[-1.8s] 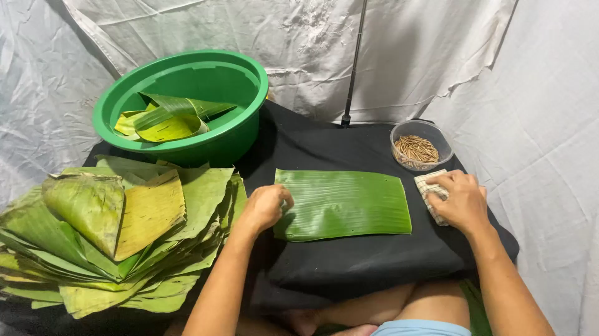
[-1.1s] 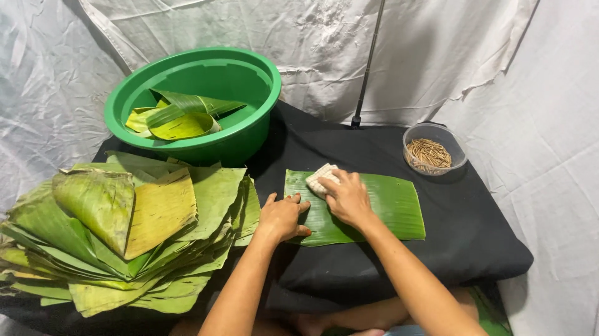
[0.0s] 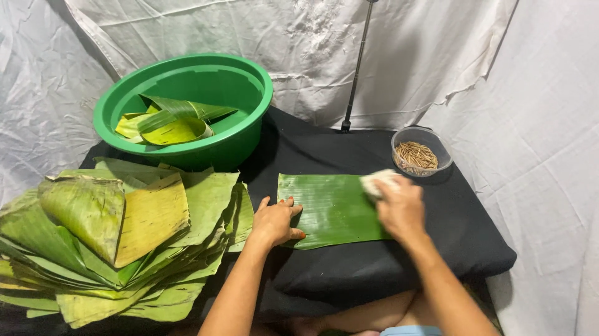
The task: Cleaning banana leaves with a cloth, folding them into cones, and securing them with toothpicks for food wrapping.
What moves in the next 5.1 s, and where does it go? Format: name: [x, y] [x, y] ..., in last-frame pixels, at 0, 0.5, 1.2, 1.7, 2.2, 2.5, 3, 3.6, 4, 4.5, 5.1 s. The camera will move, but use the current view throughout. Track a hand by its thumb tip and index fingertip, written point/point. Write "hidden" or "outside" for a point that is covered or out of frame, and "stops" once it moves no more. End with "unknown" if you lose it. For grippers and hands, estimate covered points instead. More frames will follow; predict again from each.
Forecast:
white checkered cloth: [380, 185] [374, 183] [374, 182] [344, 215] [362, 191] [367, 202] [367, 202] [364, 190] [365, 195] [377, 213] [315, 181]
left hand: [302, 235]/[301, 207] [300, 234]/[300, 207] [300, 235]/[300, 207] [302, 234]/[300, 207] [302, 234]/[301, 206] [302, 234]/[300, 206] [303, 235]/[301, 207] [375, 202]/[380, 192] [368, 207]/[378, 199] [382, 227]/[388, 218] [322, 190]/[324, 182]
right hand: [385, 202]/[375, 185] [380, 199]/[367, 183] [379, 198]/[367, 183] [355, 233]/[339, 218] [361, 203]/[359, 186] [396, 185]/[396, 176] [397, 185]/[400, 177] [401, 190]/[398, 182] stops

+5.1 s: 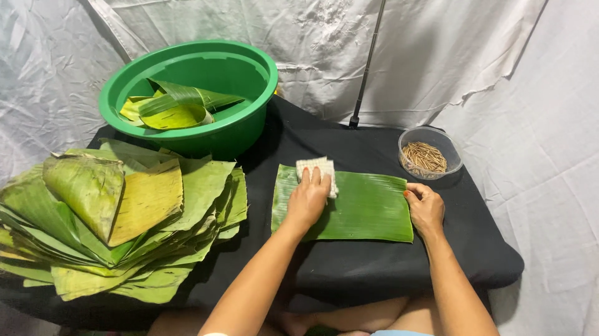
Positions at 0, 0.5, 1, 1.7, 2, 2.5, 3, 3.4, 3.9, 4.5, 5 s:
white checkered cloth: [316, 176] [344, 181] [303, 187] [294, 207] [366, 192] [317, 177] [303, 177] [371, 205] [328, 200] [306, 202] [315, 177]
left hand: [321, 186]/[324, 178] [346, 190]/[351, 182] [309, 197]/[308, 195] [301, 219]/[300, 216] [369, 201]/[371, 197] [324, 186]/[323, 180] [308, 186]/[308, 186] [372, 220]/[377, 216] [325, 214]/[332, 211] [307, 219]/[312, 220] [318, 188]/[321, 186]

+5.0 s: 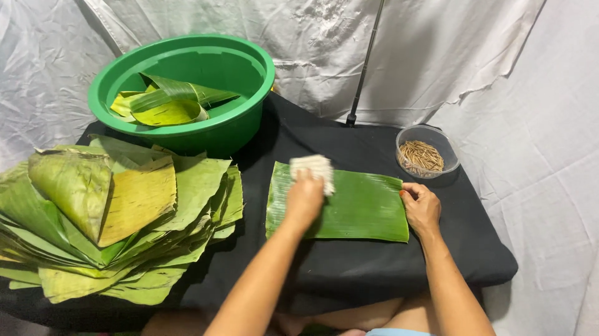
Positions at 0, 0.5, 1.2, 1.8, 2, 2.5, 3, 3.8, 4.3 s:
white checkered cloth: [313, 175] [368, 193] [321, 189] [344, 192] [276, 215] [292, 206] [328, 179] [275, 216] [315, 197]
left hand: [316, 185]/[318, 184] [375, 207]/[382, 201] [282, 208]/[278, 189] [285, 208]/[279, 188] [285, 208]/[279, 188] [286, 208]/[281, 189] [286, 210]/[281, 190] [280, 203]/[280, 190] [279, 203]/[281, 190]
right hand: [402, 193]/[401, 186] [402, 192]/[401, 186] [323, 198]/[335, 177] [355, 204]/[357, 184] [308, 222]/[304, 198] [315, 214]/[315, 195] [346, 192]/[346, 176] [313, 228]/[299, 209] [336, 212]/[326, 195]

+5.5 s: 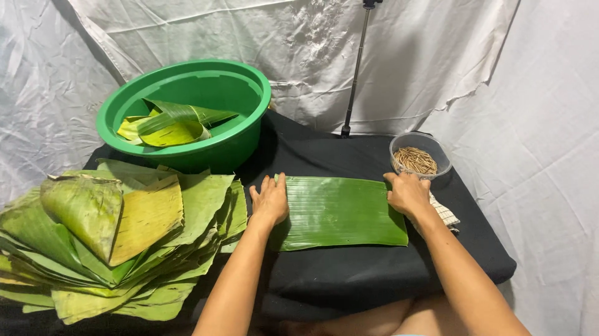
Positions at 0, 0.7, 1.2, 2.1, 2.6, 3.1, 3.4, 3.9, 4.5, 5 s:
rectangular banana leaf: [341, 212] [341, 165] [332, 210] [332, 210] [343, 211] [338, 212] stops
white checkered cloth: [442, 213] [442, 213] [442, 213] [365, 191] [288, 188] [331, 190] [308, 212] [293, 229] [306, 196] [361, 181]
left hand: [280, 202]/[281, 175] [272, 163]/[278, 156] [272, 214]/[280, 220] [276, 219]/[284, 208] [272, 212]/[282, 209] [272, 210]/[280, 207] stops
right hand: [390, 192]/[385, 177] [412, 170]/[413, 165] [389, 221]/[383, 221] [373, 205]/[369, 187] [297, 202]/[294, 186] [337, 203]/[335, 189] [324, 230]/[312, 212] [304, 251]/[291, 232] [308, 213]/[303, 197] [363, 196]/[359, 184]

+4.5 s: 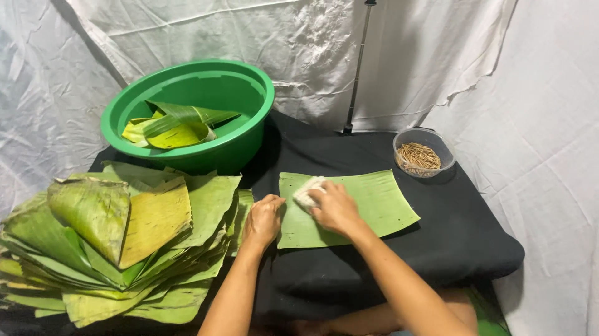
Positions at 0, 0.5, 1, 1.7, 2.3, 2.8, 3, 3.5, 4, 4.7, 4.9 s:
white checkered cloth: [312, 194] [365, 178] [373, 182] [402, 197] [395, 178] [367, 203] [367, 203] [369, 203] [312, 194] [307, 185] [317, 193]
left hand: [276, 211]/[286, 203] [277, 210]/[285, 203] [275, 210]/[286, 204] [277, 208]/[286, 203] [276, 209]/[286, 204] [278, 210]/[287, 203] [278, 210]/[287, 204] [374, 219]/[367, 193] [331, 214]/[329, 194] [321, 204]/[325, 187] [328, 214]/[332, 201]
right hand: [313, 211]/[308, 195] [367, 193]/[363, 181] [374, 198]/[369, 183] [411, 213]/[401, 197] [402, 197]/[393, 179] [400, 192]/[404, 177] [392, 191]/[395, 181] [398, 192]/[395, 187] [402, 195]/[397, 190] stops

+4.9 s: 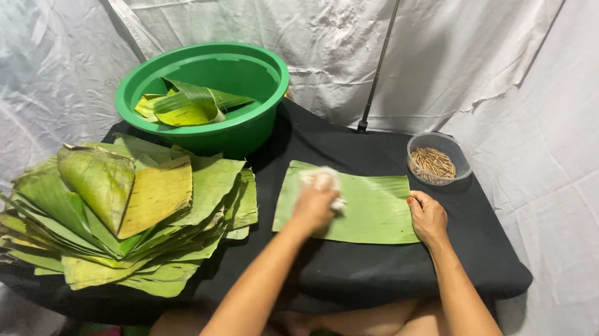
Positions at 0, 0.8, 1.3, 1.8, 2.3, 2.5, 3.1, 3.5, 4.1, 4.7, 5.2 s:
white checkered cloth: [322, 188] [345, 208] [297, 216] [359, 204] [332, 194] [368, 199] [364, 199] [332, 187] [357, 195] [354, 200] [423, 193]
left hand: [330, 210]/[336, 198] [351, 232]/[361, 225] [301, 240]/[315, 231] [364, 226]/[377, 219] [335, 219]/[349, 207] [359, 223]/[382, 191] [370, 228]/[365, 186] [346, 205]/[348, 189] [369, 220]/[374, 198] [314, 239]/[307, 200] [313, 238]/[308, 211]
right hand: [410, 199]/[406, 194] [409, 200]/[404, 194] [409, 200]/[405, 195] [411, 201]/[406, 196] [409, 201]/[405, 195] [408, 199]/[404, 194] [408, 199]/[406, 192] [409, 200]/[404, 193] [409, 200]/[403, 193] [359, 196]/[362, 190] [425, 218]/[408, 198]

